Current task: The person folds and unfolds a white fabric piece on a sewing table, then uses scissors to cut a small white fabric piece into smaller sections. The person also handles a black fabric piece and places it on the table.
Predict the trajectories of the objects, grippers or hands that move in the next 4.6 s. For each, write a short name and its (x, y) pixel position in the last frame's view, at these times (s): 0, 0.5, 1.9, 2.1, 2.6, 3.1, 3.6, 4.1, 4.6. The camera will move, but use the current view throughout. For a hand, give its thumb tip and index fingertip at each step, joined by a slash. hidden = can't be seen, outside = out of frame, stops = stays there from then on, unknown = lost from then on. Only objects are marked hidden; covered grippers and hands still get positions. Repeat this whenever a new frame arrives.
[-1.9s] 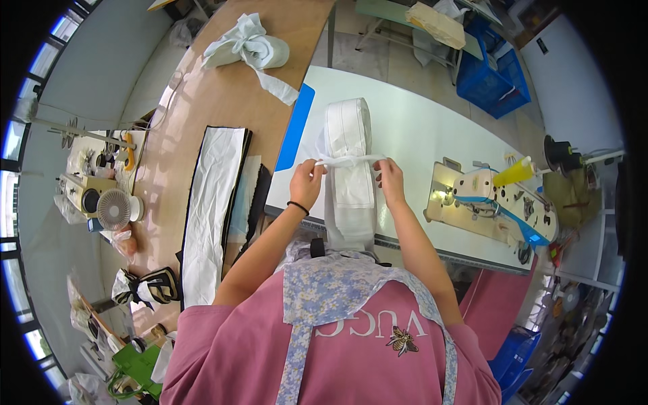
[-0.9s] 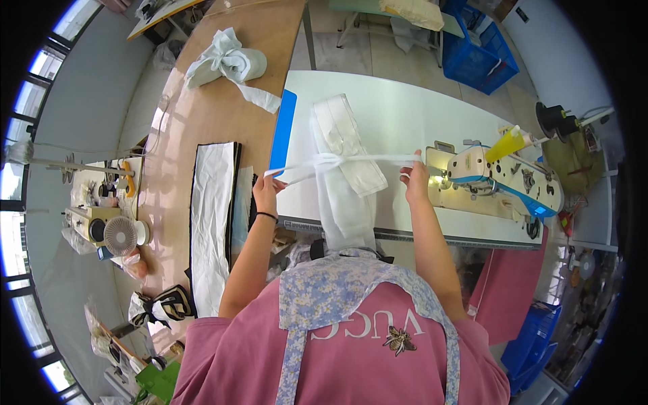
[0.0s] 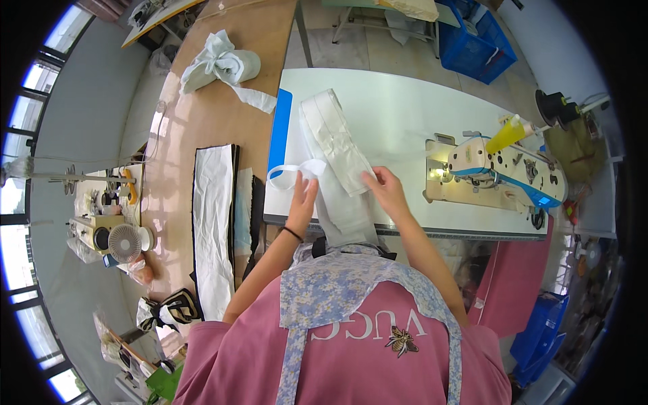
stack of long white fabric strips: (334, 162) (326, 162) (316, 161) (315, 160) (316, 158) (338, 124) (354, 122) (354, 126) (357, 128)
white paper pattern strip with writing: (337, 142) (311, 152) (286, 164) (286, 164) (286, 162) hidden hidden hidden hidden
left hand: (315, 182)/(299, 172) (324, 192)/(308, 177) (304, 211)/(287, 191) (321, 206)/(296, 187) (308, 210)/(290, 191) (284, 190)/(269, 169) (270, 145)/(268, 125) (329, 169)/(331, 149) (383, 183)/(372, 173)
right hand: (366, 176)/(368, 173) (351, 190)/(359, 180) (339, 217)/(348, 205) (318, 239)/(320, 220) (344, 210)/(370, 183) (409, 187)/(423, 169) (423, 213)/(441, 195) (423, 219)/(439, 198) (424, 226)/(445, 200)

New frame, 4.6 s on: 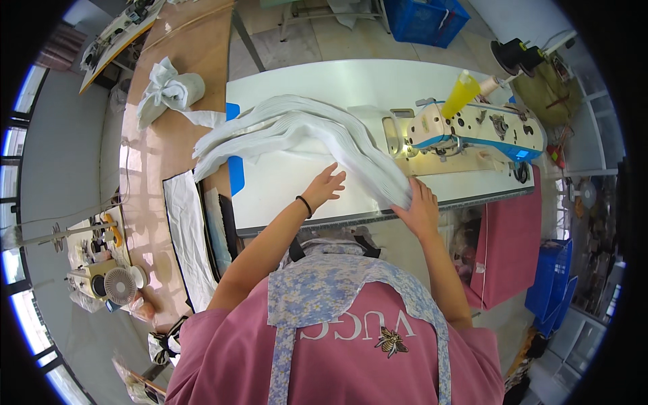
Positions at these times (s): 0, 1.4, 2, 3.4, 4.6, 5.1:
stack of long white fabric strips: (307, 125) (297, 134) (262, 145) (351, 157) (442, 322) (456, 320)
white paper pattern strip with writing: hidden (346, 164) (312, 159) (341, 192) (441, 330) (455, 329)
left hand: (344, 173)/(334, 165) (344, 179)/(344, 159) (239, 128)/(276, 109) (258, 119)/(303, 101) (467, 259)/(470, 264) (481, 263)/(480, 268)
right hand: (398, 207)/(413, 176) (366, 192)/(364, 178) (337, 192)/(332, 158) (400, 291)/(412, 256) (397, 380)/(399, 373) (420, 379)/(420, 374)

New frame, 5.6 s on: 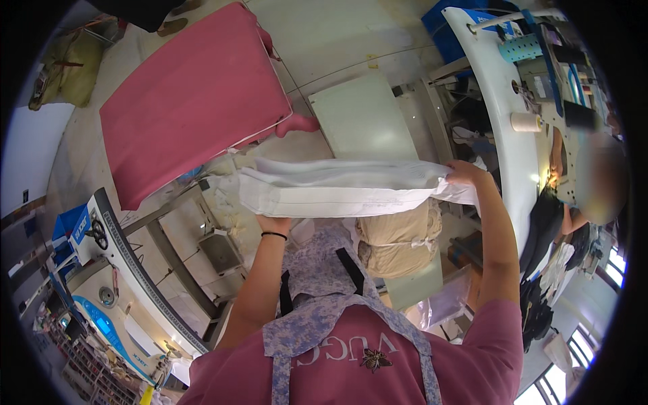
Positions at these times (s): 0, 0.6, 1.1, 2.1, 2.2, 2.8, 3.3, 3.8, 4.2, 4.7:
stack of long white fabric strips: (349, 177) (362, 138) stops
white paper pattern strip with writing: (349, 201) (369, 166) (346, 164) (324, 178) stops
pale green bench with tan cushion: (390, 208) (390, 208) (390, 208) hidden hidden (426, 266) (434, 259) (402, 270) (375, 295) (338, 332)
left hand: (253, 198)/(268, 184) (280, 230)/(287, 231) (289, 287)/(293, 285) (367, 305)/(368, 301) (373, 296)/(374, 292) (398, 251)/(397, 247) (412, 248)/(409, 245) (371, 263)/(370, 260) (351, 286)/(347, 284) (329, 307)/(328, 302)
right hand: (450, 182)/(446, 170) (398, 157)/(398, 143) (383, 158)/(382, 154) (352, 213)/(351, 211) (345, 203)/(344, 200) (315, 184)/(315, 183) (317, 181)/(320, 181) (291, 201)/(294, 202) (280, 177)/(288, 182) (293, 221)/(295, 218)

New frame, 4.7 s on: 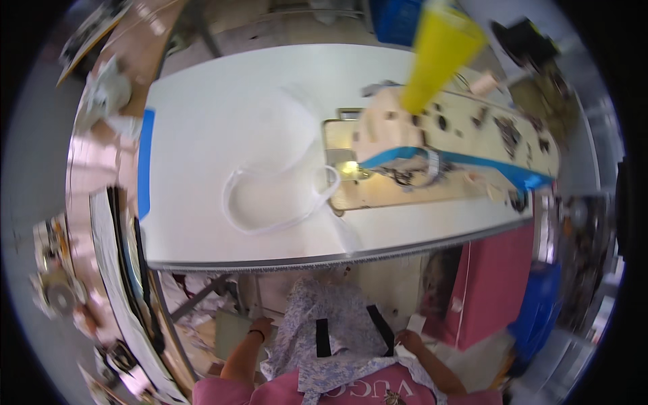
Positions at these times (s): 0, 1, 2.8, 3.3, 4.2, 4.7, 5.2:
narrow white fabric tie: (283, 187) (283, 187) (283, 187) (283, 187) (250, 179) (249, 282) (252, 269)
black fabric stack topped with white paper: (119, 283) (119, 283) (119, 283) (119, 283) (119, 283) (119, 283) (134, 299)
pale green bench with tan cushion: (238, 334) (360, 364) (222, 375) stops
left hand: (270, 326)/(271, 320) (224, 303)/(226, 300) (261, 292)/(263, 286) (259, 295)/(258, 289) (253, 226)/(251, 218) (211, 305)/(200, 296) (136, 272)/(121, 262)
right hand: (398, 336)/(396, 334) (347, 346)/(355, 341) (349, 260)/(354, 249) (369, 261)/(374, 244) (377, 255)/(379, 240) (340, 264)/(337, 254) (339, 268)/(343, 262)

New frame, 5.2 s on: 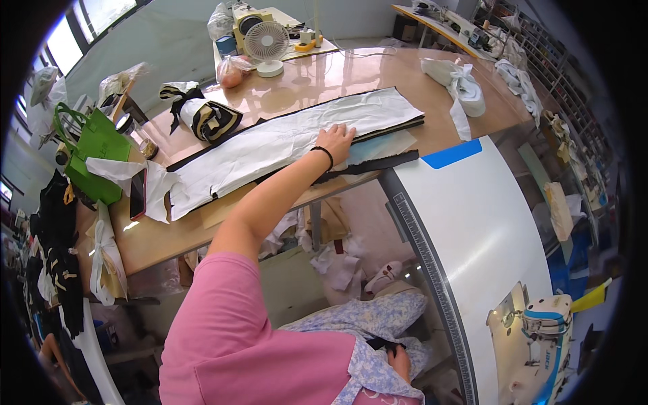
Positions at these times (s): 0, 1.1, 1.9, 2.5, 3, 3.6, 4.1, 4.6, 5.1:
black fabric stack topped with white paper: (289, 140) (318, 122) (472, 297) stops
tied black and tan fabric bundle: (205, 115) (205, 115) (220, 99) hidden hidden hidden hidden hidden hidden
left hand: (346, 148)/(353, 129) (373, 129)/(381, 115) (242, 106)/(238, 91) (434, 302)/(447, 311) (429, 374)/(433, 382) outside/(382, 404) (432, 388)/(434, 388) (434, 395)/(435, 392) (409, 378)/(408, 380)
right hand: (389, 350)/(393, 349) (388, 348)/(391, 349) (385, 350)/(388, 348) (400, 364)/(398, 363) outside outside outside outside outside

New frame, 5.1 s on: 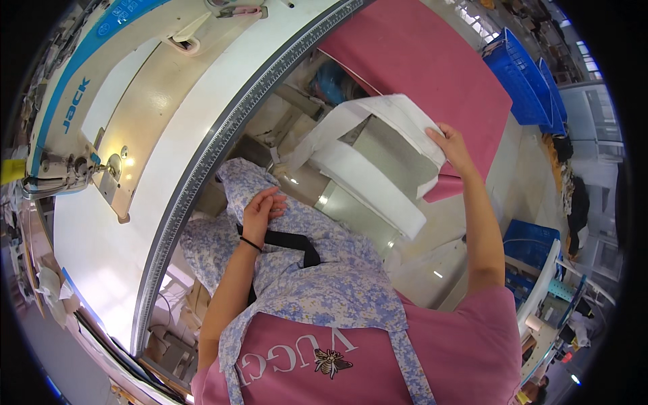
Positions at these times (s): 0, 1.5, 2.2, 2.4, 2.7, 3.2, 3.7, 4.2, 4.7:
stack of long white fabric strips: (367, 184) (367, 184) (350, 180) (353, 181) (357, 182) (340, 164) (336, 168) (345, 176) (344, 186)
white paper pattern strip with writing: (383, 109) (394, 150) stops
left hand: (270, 197)/(277, 189) (270, 196)/(277, 188) (271, 195)/(279, 187) (271, 195)/(279, 187) (273, 194)/(281, 187) (336, 178)/(341, 177) (317, 152)/(319, 142) (329, 160)/(336, 150) (276, 157)/(290, 152)
right hand: (427, 131)/(425, 133) (381, 176)/(384, 160) (338, 174)/(334, 154) (339, 172)/(335, 155) (339, 170)/(333, 155) (350, 157)/(347, 142) (351, 163)/(357, 134) (352, 179)/(349, 135) (416, 230)/(416, 222)

